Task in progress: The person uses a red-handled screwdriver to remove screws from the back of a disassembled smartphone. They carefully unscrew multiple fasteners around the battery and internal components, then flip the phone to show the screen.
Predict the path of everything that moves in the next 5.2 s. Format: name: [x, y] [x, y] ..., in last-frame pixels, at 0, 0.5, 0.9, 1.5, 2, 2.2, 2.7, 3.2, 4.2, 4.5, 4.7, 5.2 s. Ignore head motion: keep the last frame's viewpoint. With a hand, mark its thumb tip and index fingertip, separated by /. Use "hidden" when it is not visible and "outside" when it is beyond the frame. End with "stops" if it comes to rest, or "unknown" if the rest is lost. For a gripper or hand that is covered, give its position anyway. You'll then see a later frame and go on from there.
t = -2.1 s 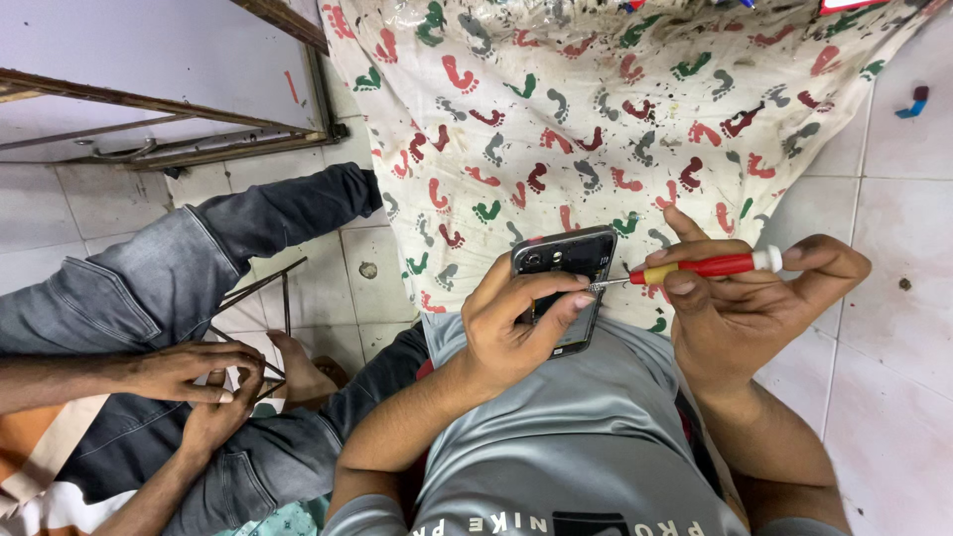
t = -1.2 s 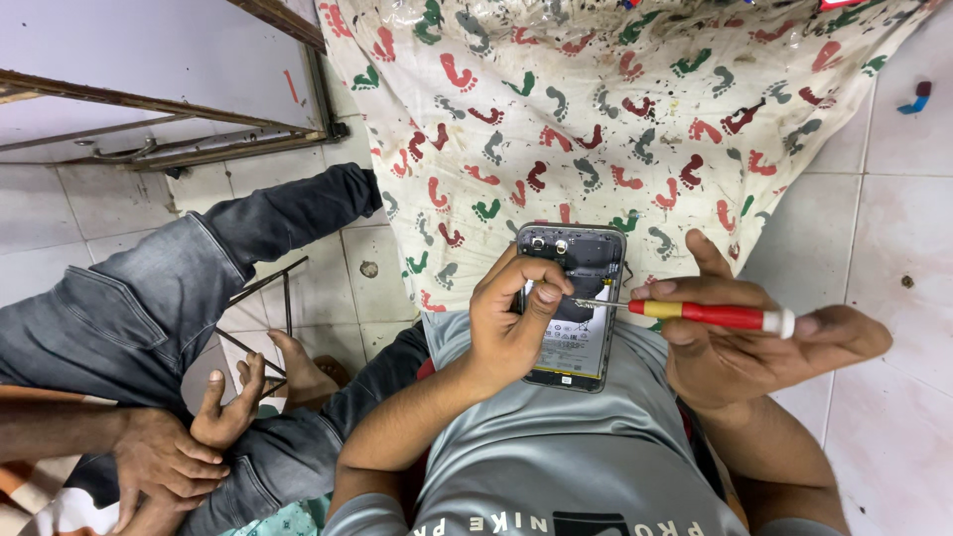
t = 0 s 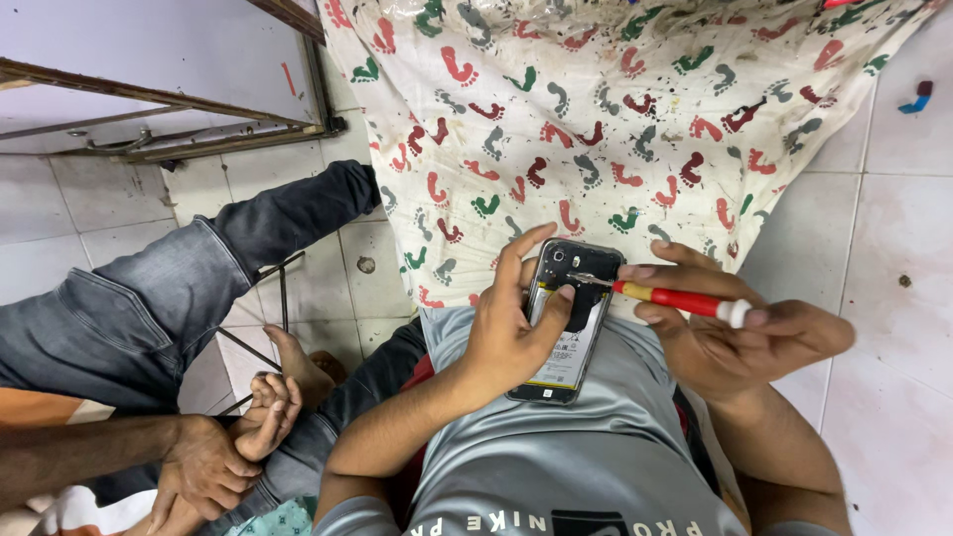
red-handled screwdriver: [663, 298] [647, 283] [643, 293] [643, 295] [639, 317] [646, 315] [659, 303] [639, 294] [613, 303] [606, 306] [621, 307] [651, 297]
left hand: [567, 288]/[548, 222] [562, 289]/[554, 232] [563, 292]/[554, 232] [567, 297]/[560, 240] [573, 302]/[567, 245] [572, 306]/[567, 250] [569, 305]/[562, 248] [562, 291]/[555, 235] stops
right hand: [643, 297]/[654, 283] [621, 283]/[653, 267] [620, 289]/[690, 291] [594, 296]/[720, 300] [607, 324]/[662, 318] [600, 318]/[676, 293] [641, 307]/[672, 272] [633, 294]/[716, 290] [575, 306]/[684, 286] [590, 322]/[637, 276] [591, 316]/[618, 287] [637, 305]/[719, 295]

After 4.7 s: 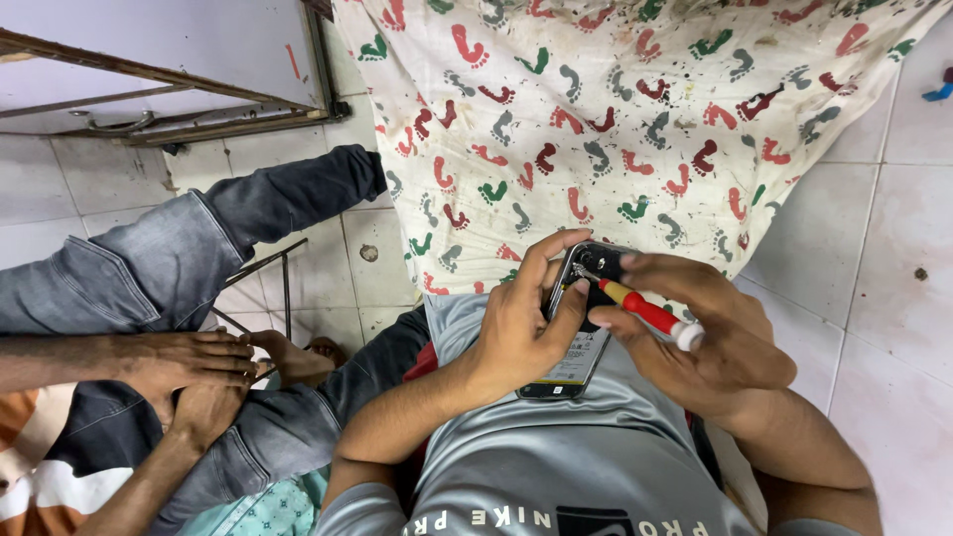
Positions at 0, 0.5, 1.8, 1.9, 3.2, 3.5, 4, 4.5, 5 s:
red-handled screwdriver: [637, 304] [670, 295] [706, 301] [701, 298] [664, 281] [647, 286] [631, 294] [622, 285] [709, 260]
left hand: [579, 289]/[574, 228] [576, 288]/[570, 225] [579, 310]/[569, 295] [581, 311]/[572, 297] [582, 293]/[568, 228] [579, 286]/[566, 226] [584, 286]/[570, 225] [572, 282]/[555, 225] [589, 294]/[589, 263]
right hand: [606, 312]/[636, 283] [655, 303]/[744, 294] [717, 300]/[818, 299] [707, 299]/[808, 297] [616, 285]/[742, 284] [631, 311]/[707, 299] [614, 315]/[675, 332] [606, 317]/[671, 330] [703, 263]/[818, 253]

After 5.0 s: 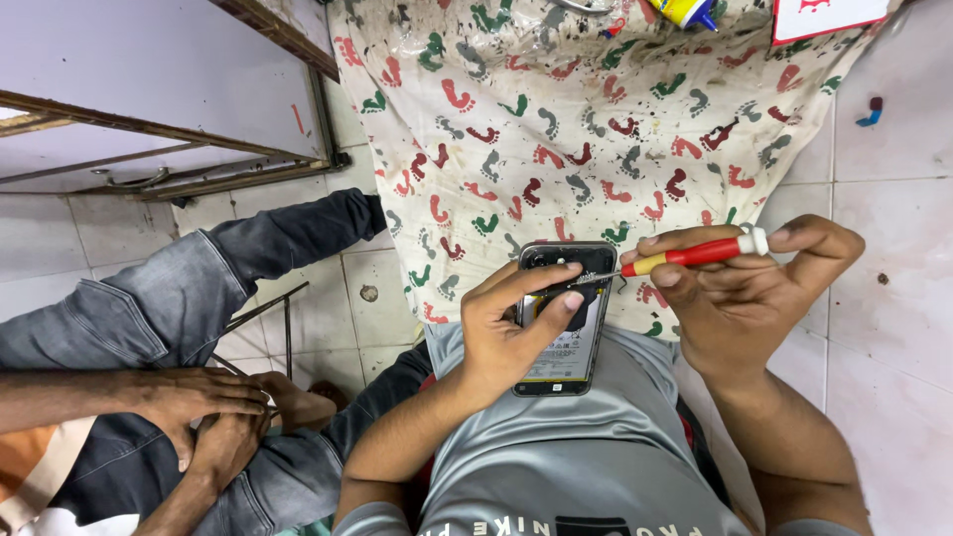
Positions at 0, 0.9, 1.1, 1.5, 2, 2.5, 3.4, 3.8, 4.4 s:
red-handled screwdriver: [673, 259] [678, 300] [679, 313] [669, 311] [659, 288] [660, 290] [673, 292] [694, 267] [682, 274]
left hand: [571, 300]/[569, 271] [564, 302]/[564, 291] [564, 297]/[563, 289] [564, 295]/[566, 286] [565, 294]/[546, 237] [565, 292]/[548, 238] [565, 291]/[552, 239] stops
right hand: [669, 262]/[765, 245] [667, 311]/[763, 297] [665, 311]/[756, 289] [652, 302]/[739, 299] [630, 280]/[732, 305] [637, 292]/[738, 316] [649, 287]/[717, 277] [665, 270]/[725, 271] [650, 262]/[731, 254]

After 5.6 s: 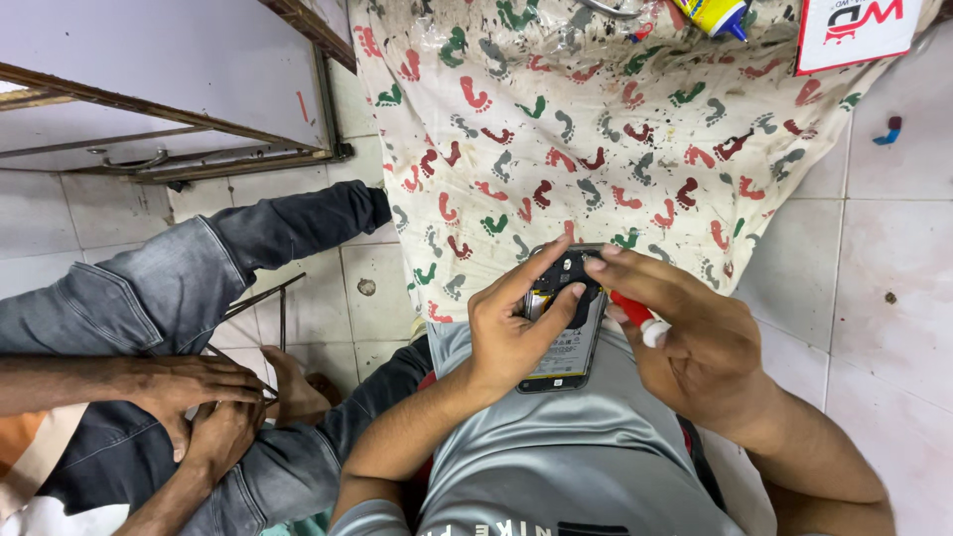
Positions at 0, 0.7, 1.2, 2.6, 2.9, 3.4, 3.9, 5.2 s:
red-handled screwdriver: [630, 307] [628, 294] [675, 287] [692, 310] [690, 318] [685, 320] [683, 299] [629, 313]
left hand: [575, 293]/[561, 241] [572, 289]/[558, 239] [574, 295]/[568, 253] [571, 306]/[563, 291] [571, 306]/[570, 295] [571, 308]/[567, 294] [578, 308]/[573, 262] [550, 282]/[537, 234]
right hand: [603, 296]/[645, 286] [608, 303]/[641, 284] [653, 296]/[739, 271] [682, 316]/[739, 294] [675, 326]/[690, 315] [680, 320]/[702, 322] [669, 307]/[778, 307] [605, 317]/[638, 315]

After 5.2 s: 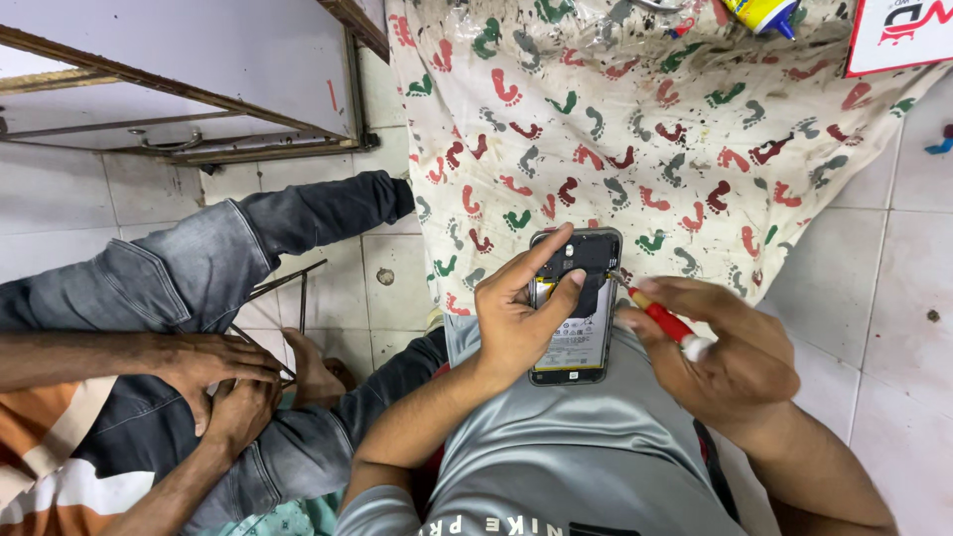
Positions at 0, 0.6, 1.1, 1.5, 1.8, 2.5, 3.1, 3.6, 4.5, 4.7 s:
smartphone with back cover removed: [573, 305] [574, 303] [580, 308] [580, 307] [588, 310] [589, 318] [593, 324] [595, 319] [587, 323] [584, 326]
red-handled screwdriver: [658, 314] [654, 311] [659, 311] [710, 296] [712, 297] [716, 317] [723, 327] [717, 308] [636, 299] [617, 300]
left hand: [576, 278]/[566, 228] [566, 271]/[562, 227] [571, 278]/[571, 238] [580, 280]/[587, 247] [605, 305]/[602, 284] [587, 301]/[586, 296] [598, 311]/[598, 299] [611, 308]/[615, 276] [594, 301]/[592, 224] [588, 304]/[595, 223]
right hand: [632, 316]/[669, 317] [616, 314]/[673, 307] [628, 312]/[679, 309] [680, 299]/[782, 305] [704, 296]/[807, 304] [710, 321]/[756, 322] [704, 331]/[761, 312] [695, 320]/[793, 311] [615, 313]/[658, 314] [616, 310]/[647, 308]

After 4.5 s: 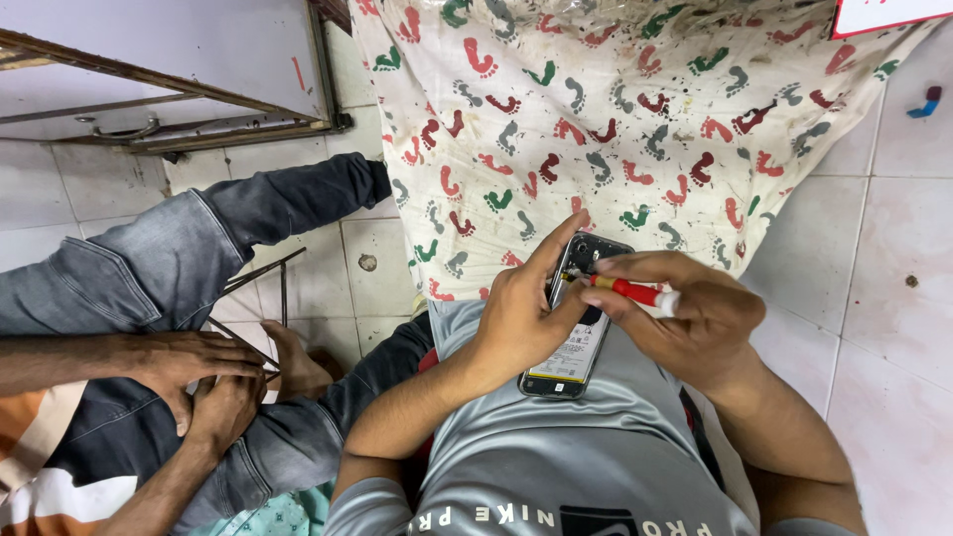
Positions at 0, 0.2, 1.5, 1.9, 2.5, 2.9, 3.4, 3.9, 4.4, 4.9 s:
red-handled screwdriver: [622, 289] [603, 292] [624, 302] [633, 302] [683, 287] [684, 294] [690, 304] [683, 311] [728, 292] [705, 281]
left hand: [580, 290]/[576, 211] [574, 293]/[578, 210] [587, 288]/[590, 211] [594, 293]/[594, 215] [595, 290]/[591, 273] [591, 292]/[590, 281] [578, 286]/[581, 279] [577, 285]/[581, 279] [588, 290]/[571, 210] [585, 291]/[576, 217]
right hand: [601, 304]/[646, 305] [602, 302]/[634, 299] [617, 311]/[668, 316] [602, 307]/[652, 292] [685, 293]/[763, 294] [687, 300]/[764, 302] [692, 309]/[777, 319] [681, 317]/[766, 329] [712, 275]/[812, 305] [681, 282]/[782, 296]

